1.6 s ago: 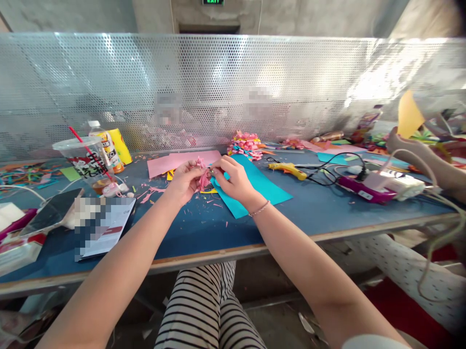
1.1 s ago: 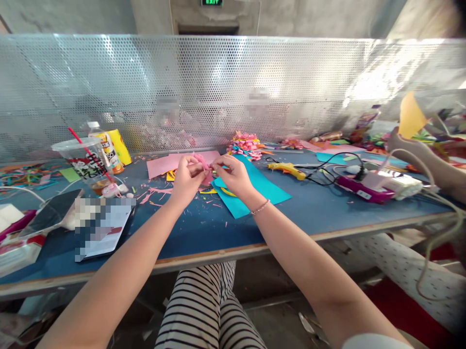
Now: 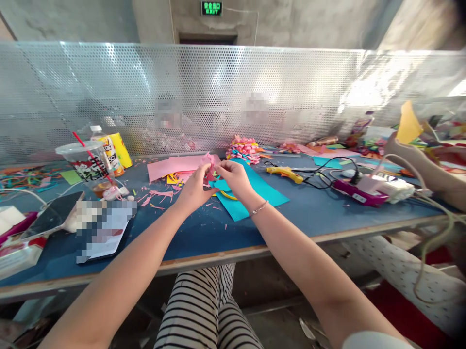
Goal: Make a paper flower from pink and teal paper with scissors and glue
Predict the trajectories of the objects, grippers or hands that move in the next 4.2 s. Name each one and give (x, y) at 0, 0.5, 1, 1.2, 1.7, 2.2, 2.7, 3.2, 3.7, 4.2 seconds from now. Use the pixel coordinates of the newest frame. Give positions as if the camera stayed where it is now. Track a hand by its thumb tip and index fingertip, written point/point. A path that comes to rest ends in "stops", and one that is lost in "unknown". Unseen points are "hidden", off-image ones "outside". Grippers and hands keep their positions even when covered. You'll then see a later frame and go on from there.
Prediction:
pink fringed paper ring: (210, 169) (210, 181) (206, 184) (207, 184) (206, 185) (206, 185) (205, 186) (202, 180) (204, 170) (207, 170)
left hand: (217, 188)/(213, 167) (206, 172)/(206, 168) (204, 169)/(201, 165) (205, 169)/(201, 169) (204, 170)/(199, 170) (203, 170)/(201, 172) (201, 170)/(192, 170) (195, 166)/(187, 168) (200, 166)/(198, 169) (202, 171)/(197, 168)
right hand: (215, 165)/(216, 170) (217, 167)/(220, 161) (210, 171)/(213, 174) (210, 170)/(214, 173) (210, 172)/(213, 174) (210, 172)/(213, 174) (210, 172)/(212, 171) (215, 174)/(215, 168) (217, 169)/(223, 167) (215, 174)/(221, 169)

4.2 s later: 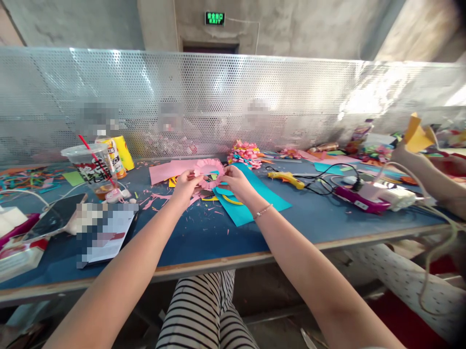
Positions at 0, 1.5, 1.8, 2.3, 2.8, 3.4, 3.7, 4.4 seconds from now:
pink fringed paper ring: (209, 174) (209, 190) (209, 190) (208, 194) stops
left hand: (205, 176)/(200, 173) (213, 179)/(209, 177) (214, 180)/(210, 177) (217, 184)/(210, 183) (217, 185)/(209, 185) (217, 187)/(212, 186) (216, 186)/(210, 187) (214, 182)/(209, 184)
right hand: (218, 179)/(223, 174) (215, 176)/(216, 177) (214, 177)/(216, 178) (216, 181)/(215, 179) (217, 184)/(216, 183) (218, 186)/(214, 186) (219, 185)/(214, 185) (217, 183)/(211, 183)

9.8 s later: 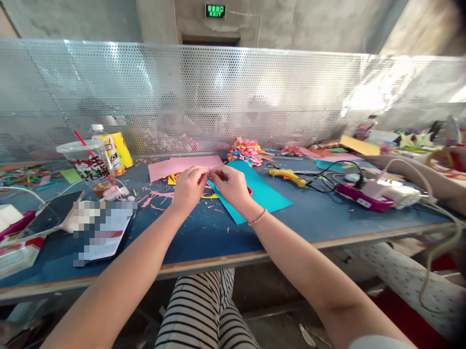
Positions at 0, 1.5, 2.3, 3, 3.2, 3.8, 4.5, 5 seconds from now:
pink fringed paper ring: (207, 174) (208, 178) (208, 178) (207, 179) (207, 180) (208, 187) stops
right hand: (213, 174)/(209, 174) (215, 174)/(210, 174) (213, 174)/(208, 175) (214, 175)/(207, 177) (213, 175)/(206, 179) (224, 168)/(219, 166) (211, 175)/(211, 175) (213, 175)/(213, 169)

